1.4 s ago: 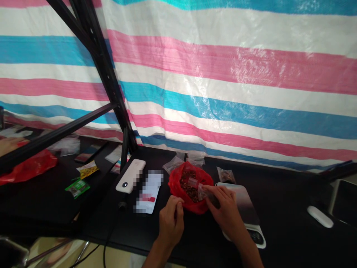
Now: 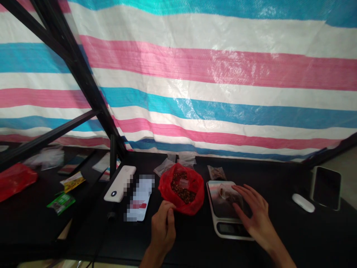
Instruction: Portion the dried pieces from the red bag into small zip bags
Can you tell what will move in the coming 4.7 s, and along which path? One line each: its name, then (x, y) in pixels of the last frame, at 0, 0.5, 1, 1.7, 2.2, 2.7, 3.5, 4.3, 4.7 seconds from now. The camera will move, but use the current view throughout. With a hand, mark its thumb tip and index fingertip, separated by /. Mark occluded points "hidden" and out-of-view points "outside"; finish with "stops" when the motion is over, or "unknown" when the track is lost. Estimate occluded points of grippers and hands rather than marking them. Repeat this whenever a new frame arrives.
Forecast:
small clear zip bag: (229, 195) (220, 187) (190, 177) (191, 183) (190, 184) (193, 184) (192, 182) (188, 185) (190, 184)
left hand: (170, 208)/(177, 212) (184, 206)/(190, 208) (185, 173)/(187, 171) (187, 175)/(190, 180) (185, 175)/(187, 183) (189, 178)/(192, 183) (189, 178)/(190, 178) (188, 181)/(190, 187) (188, 180)/(190, 185)
right hand: (234, 202)/(232, 188) (219, 187)/(219, 180) (197, 171)/(196, 171) (198, 176)/(198, 168) (197, 177)/(197, 172) (199, 178)/(199, 172) (195, 177)/(197, 171) (192, 182)/(190, 176) (193, 181)/(191, 172)

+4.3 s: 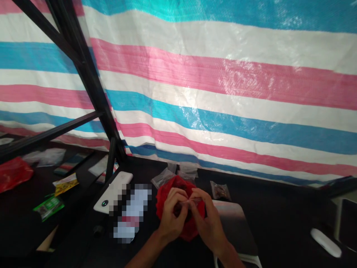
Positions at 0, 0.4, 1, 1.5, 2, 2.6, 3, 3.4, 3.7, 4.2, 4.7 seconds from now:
small clear zip bag: (188, 204) (190, 202) (229, 169) hidden hidden (221, 179) stops
small clear zip bag: hidden hidden hidden (190, 167) (195, 161) (151, 217) (169, 197) (167, 197) (166, 219) (172, 218) (177, 199)
small clear plastic scoop cup: hidden hidden hidden hidden hidden (183, 198) hidden hidden hidden hidden (192, 195)
left hand: (188, 198)/(190, 206) (188, 197)/(190, 204) (182, 201)/(188, 196) (178, 203)/(185, 198) (179, 199)/(181, 191) (152, 205)/(159, 198) (171, 198)/(169, 194) (168, 196)/(169, 188) (173, 214)/(165, 209) (180, 218)/(175, 211) (189, 204)/(183, 185)
right hand: (193, 200)/(191, 192) (194, 199)/(192, 188) (226, 169)/(226, 165) (201, 170)/(197, 164) (198, 167)/(196, 162) (181, 207)/(182, 192) (183, 200)/(192, 192) (205, 194)/(197, 194) (198, 197)/(196, 199) (189, 206)/(182, 201) (194, 197)/(192, 188)

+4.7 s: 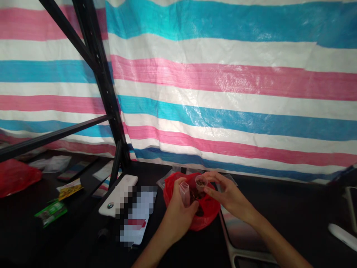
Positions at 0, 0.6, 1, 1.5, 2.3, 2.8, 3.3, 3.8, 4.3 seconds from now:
small clear zip bag: (185, 193) (185, 193) (177, 193) (174, 191) (168, 193) (183, 194) (175, 189) (172, 215) (167, 215)
small clear plastic scoop cup: (200, 182) (188, 187) (197, 185) (194, 189) (191, 196) (187, 188) (194, 189) (190, 203) hidden
left hand: (197, 197)/(190, 178) (194, 194)/(191, 184) (183, 185)/(182, 185) (178, 184)/(179, 186) (172, 185)/(172, 185) (191, 191)/(188, 186) (183, 181)/(179, 180) (170, 210)/(171, 211) (170, 208)/(167, 207)
right hand: (201, 187)/(199, 180) (195, 191)/(180, 186) (202, 186)/(193, 187) (192, 192)/(188, 193) (191, 200)/(181, 194) (194, 188)/(180, 185) (205, 193)/(193, 195) (203, 208)/(189, 205) (199, 189)/(194, 189)

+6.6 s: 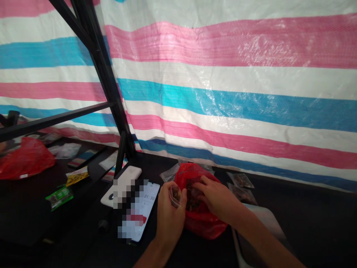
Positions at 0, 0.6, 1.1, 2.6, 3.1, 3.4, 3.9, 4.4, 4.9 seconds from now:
small clear zip bag: (175, 196) (180, 191) (261, 215) (263, 223) (240, 206) (190, 202) (174, 201) (170, 200) (193, 195)
small clear plastic scoop cup: (195, 193) (196, 192) (197, 190) (197, 190) (196, 190) (195, 190) (194, 190) (193, 194) (202, 186)
left hand: (181, 189)/(178, 189) (186, 194)/(179, 184) (196, 210)/(196, 190) (201, 219)/(212, 222) (212, 226)/(210, 204) (193, 205)/(191, 186) (178, 206)/(176, 198) (179, 199)/(176, 192) (203, 191)/(200, 189)
right hand: (201, 195)/(192, 188) (192, 193)/(187, 198) (249, 190)/(240, 184) (259, 239)/(246, 202) (238, 209)/(238, 206) (194, 212)/(192, 205) (201, 195)/(191, 189) (195, 198)/(189, 191) (208, 191)/(195, 184)

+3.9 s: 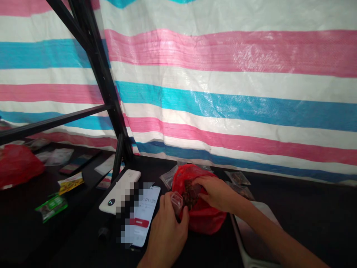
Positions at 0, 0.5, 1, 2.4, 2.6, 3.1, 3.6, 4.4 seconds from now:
small clear zip bag: (176, 203) (173, 201) (196, 194) (171, 184) (179, 188) (186, 194) (181, 195) (265, 223)
small clear plastic scoop cup: (195, 190) (194, 194) (203, 185) (190, 194) (199, 186) (195, 184) (195, 185) (195, 187)
left hand: (181, 206)/(178, 199) (182, 199)/(178, 193) (205, 190)/(202, 188) (180, 178)/(174, 179) (185, 183)/(182, 184) (192, 191)/(189, 186) (187, 187)/(182, 185) (194, 195)/(190, 179)
right hand: (202, 194)/(192, 189) (197, 198)/(190, 192) (211, 189)/(198, 184) (198, 198)/(191, 191) (206, 189)/(199, 185) (204, 184)/(193, 180) (191, 201)/(184, 184) (257, 201)/(245, 206)

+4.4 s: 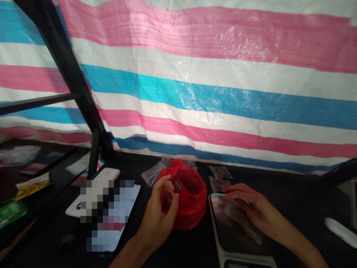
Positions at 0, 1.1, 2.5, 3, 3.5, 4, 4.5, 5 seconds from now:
small clear zip bag: (241, 218) (244, 218) (185, 188) (234, 212) (241, 215) (238, 213) (237, 205) (184, 190)
left hand: (172, 194)/(169, 177) (164, 190)/(169, 188) (149, 187)/(153, 187) (151, 188)/(156, 189) (159, 200)/(165, 199) (158, 201)/(164, 199) (153, 201)/(160, 200) (146, 193)/(152, 193)
right hand: (235, 197)/(224, 202) (243, 198)/(238, 190) (183, 192)/(176, 184) (234, 225)/(226, 198) (241, 190)/(239, 180) (234, 205)/(227, 192) (231, 211)/(227, 197) (187, 197)/(175, 187)

